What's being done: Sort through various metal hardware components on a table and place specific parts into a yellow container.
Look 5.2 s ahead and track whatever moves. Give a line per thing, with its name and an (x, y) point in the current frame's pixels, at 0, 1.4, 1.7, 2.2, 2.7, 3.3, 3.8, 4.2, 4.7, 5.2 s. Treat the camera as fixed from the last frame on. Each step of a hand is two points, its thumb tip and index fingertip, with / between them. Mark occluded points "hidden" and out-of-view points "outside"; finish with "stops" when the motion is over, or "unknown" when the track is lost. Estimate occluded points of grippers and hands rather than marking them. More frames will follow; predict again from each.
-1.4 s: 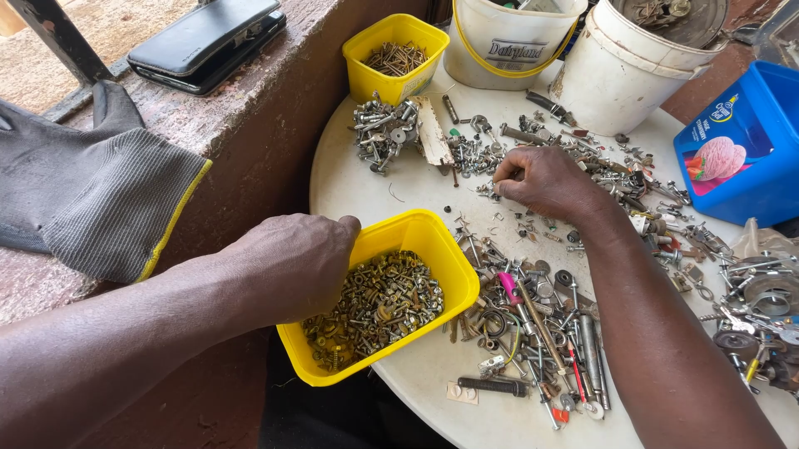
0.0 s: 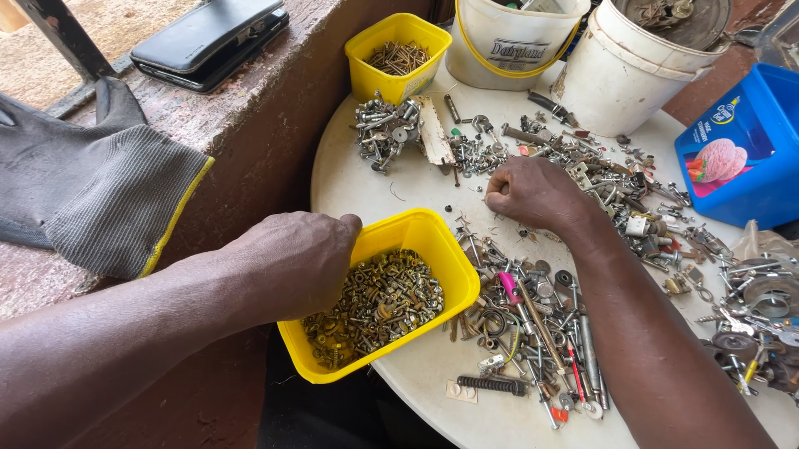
right hand: (488, 197)/(493, 206) (479, 187)/(470, 189) (469, 177)/(457, 180) (497, 189)/(489, 187) (467, 181)/(457, 188) (485, 202)/(487, 208) (509, 146)/(498, 146) (502, 171)/(486, 156) (507, 167)/(488, 169) (499, 168)/(465, 148)

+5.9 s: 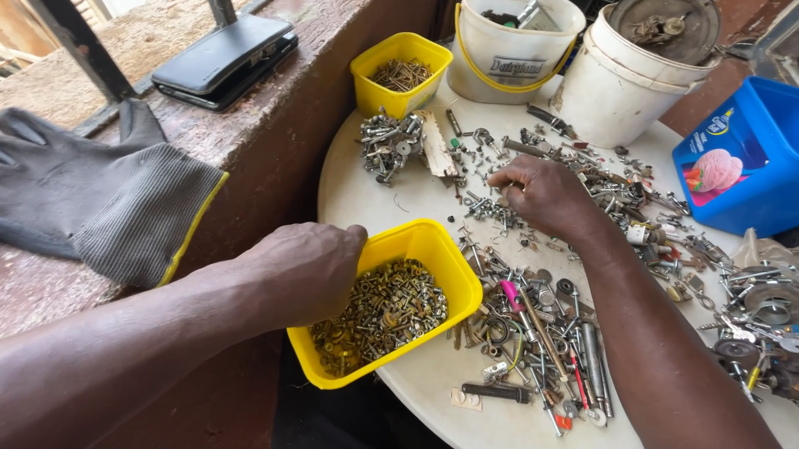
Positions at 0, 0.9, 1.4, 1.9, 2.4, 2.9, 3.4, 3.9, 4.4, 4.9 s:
left hand: (336, 270)/(345, 249) (346, 283)/(351, 249) (344, 278)/(348, 254) (343, 283)/(346, 266) (343, 289)/(348, 263) (340, 288)/(346, 255) (343, 284)/(348, 254) (344, 282)/(347, 249) (346, 285)/(349, 252) (350, 279)/(348, 252)
right hand: (510, 192)/(496, 189) (505, 202)/(492, 199) (506, 196)/(502, 192) (486, 202)/(476, 200) (493, 204)/(478, 199) (487, 195)/(481, 197) (479, 208)/(474, 212) (493, 186)/(486, 180) (514, 193)/(507, 196) (494, 204)/(486, 205)

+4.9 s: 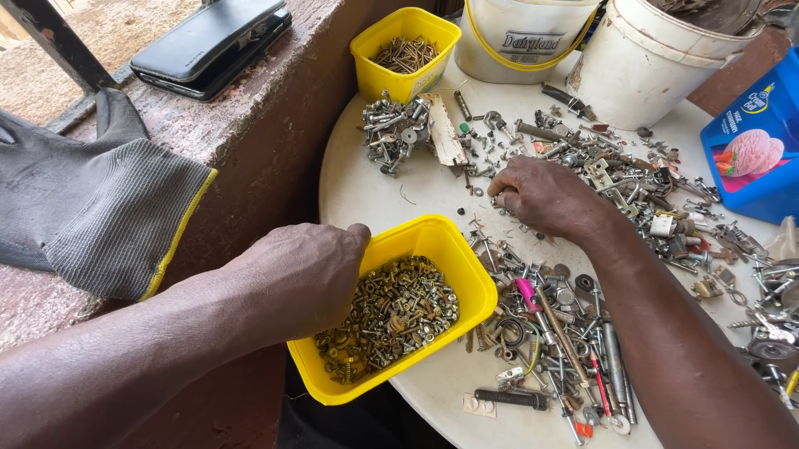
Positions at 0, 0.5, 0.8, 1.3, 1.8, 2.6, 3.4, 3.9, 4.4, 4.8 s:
right hand: (500, 194)/(493, 195) (481, 204)/(469, 205) (492, 176)/(481, 166) (512, 197)/(499, 188) (499, 195)/(493, 197) (523, 182)/(508, 171) (522, 190)/(512, 190) (528, 177)/(518, 174) (512, 193)/(501, 195) (506, 194)/(502, 195)

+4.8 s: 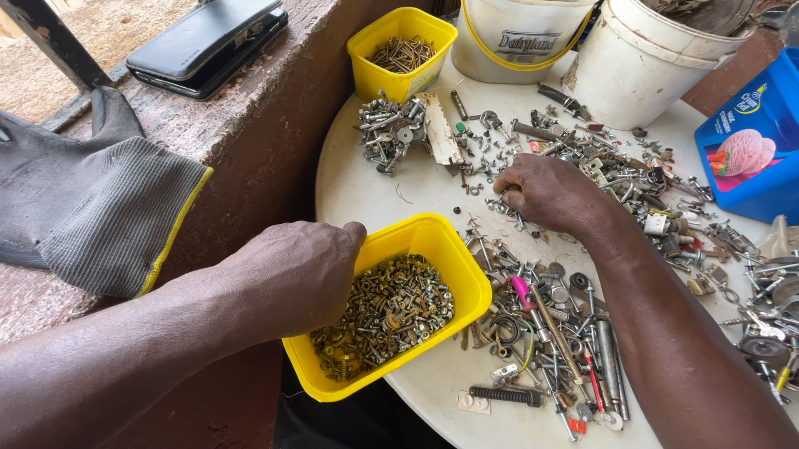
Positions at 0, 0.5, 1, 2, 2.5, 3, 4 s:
left hand: (346, 275)/(343, 241) (344, 276)/(345, 244) (340, 278)/(343, 252) (342, 281)/(344, 246) (341, 283)/(342, 248) (346, 272)/(340, 251) (343, 292)/(345, 248)
right hand: (505, 193)/(500, 194) (503, 176)/(496, 181) (512, 195)/(512, 202) (496, 186)/(491, 194) (485, 192)/(481, 194) (492, 183)/(483, 187) (495, 172)/(486, 175)

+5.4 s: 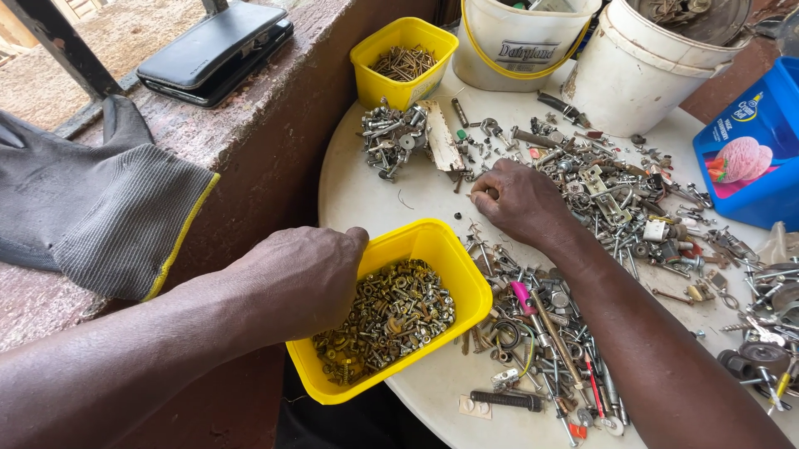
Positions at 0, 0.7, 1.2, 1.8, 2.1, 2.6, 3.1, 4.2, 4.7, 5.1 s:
handful of small screws and washers: hidden hidden hidden hidden hidden (526, 185) (522, 202) (520, 201) (522, 208) (460, 229)
right hand: (474, 196)/(475, 196) (525, 174)/(516, 175) (492, 192)/(492, 197) (528, 165)/(514, 173) (498, 212)/(499, 206) (528, 170)/(516, 164) (507, 217)/(509, 214) (509, 212)/(503, 213) (511, 225)/(508, 223) (461, 245)/(447, 237)

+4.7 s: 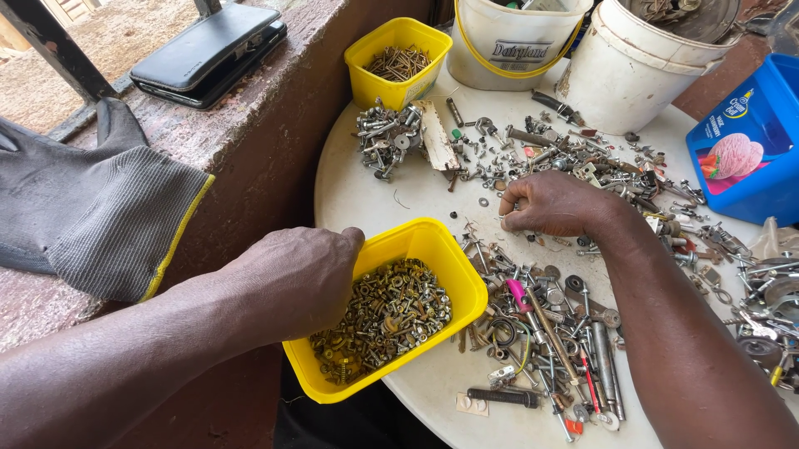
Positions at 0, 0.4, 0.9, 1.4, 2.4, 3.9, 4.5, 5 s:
handful of small screws and washers: (517, 206) (455, 227) hidden hidden hidden hidden hidden hidden
left hand: (341, 282)/(342, 243) (339, 274)/(341, 242) (330, 274)/(341, 269) (338, 279)/(344, 247) (343, 281)/(341, 238) (338, 279)/(342, 249) (335, 278)/(339, 254) (334, 282)/(339, 257)
right hand: (507, 223)/(504, 221) (456, 243)/(442, 235) (528, 185)/(520, 188) (514, 223)/(517, 225) (509, 200)/(498, 203) (448, 250)/(432, 235) (480, 203)/(482, 202) (478, 204)/(483, 203)

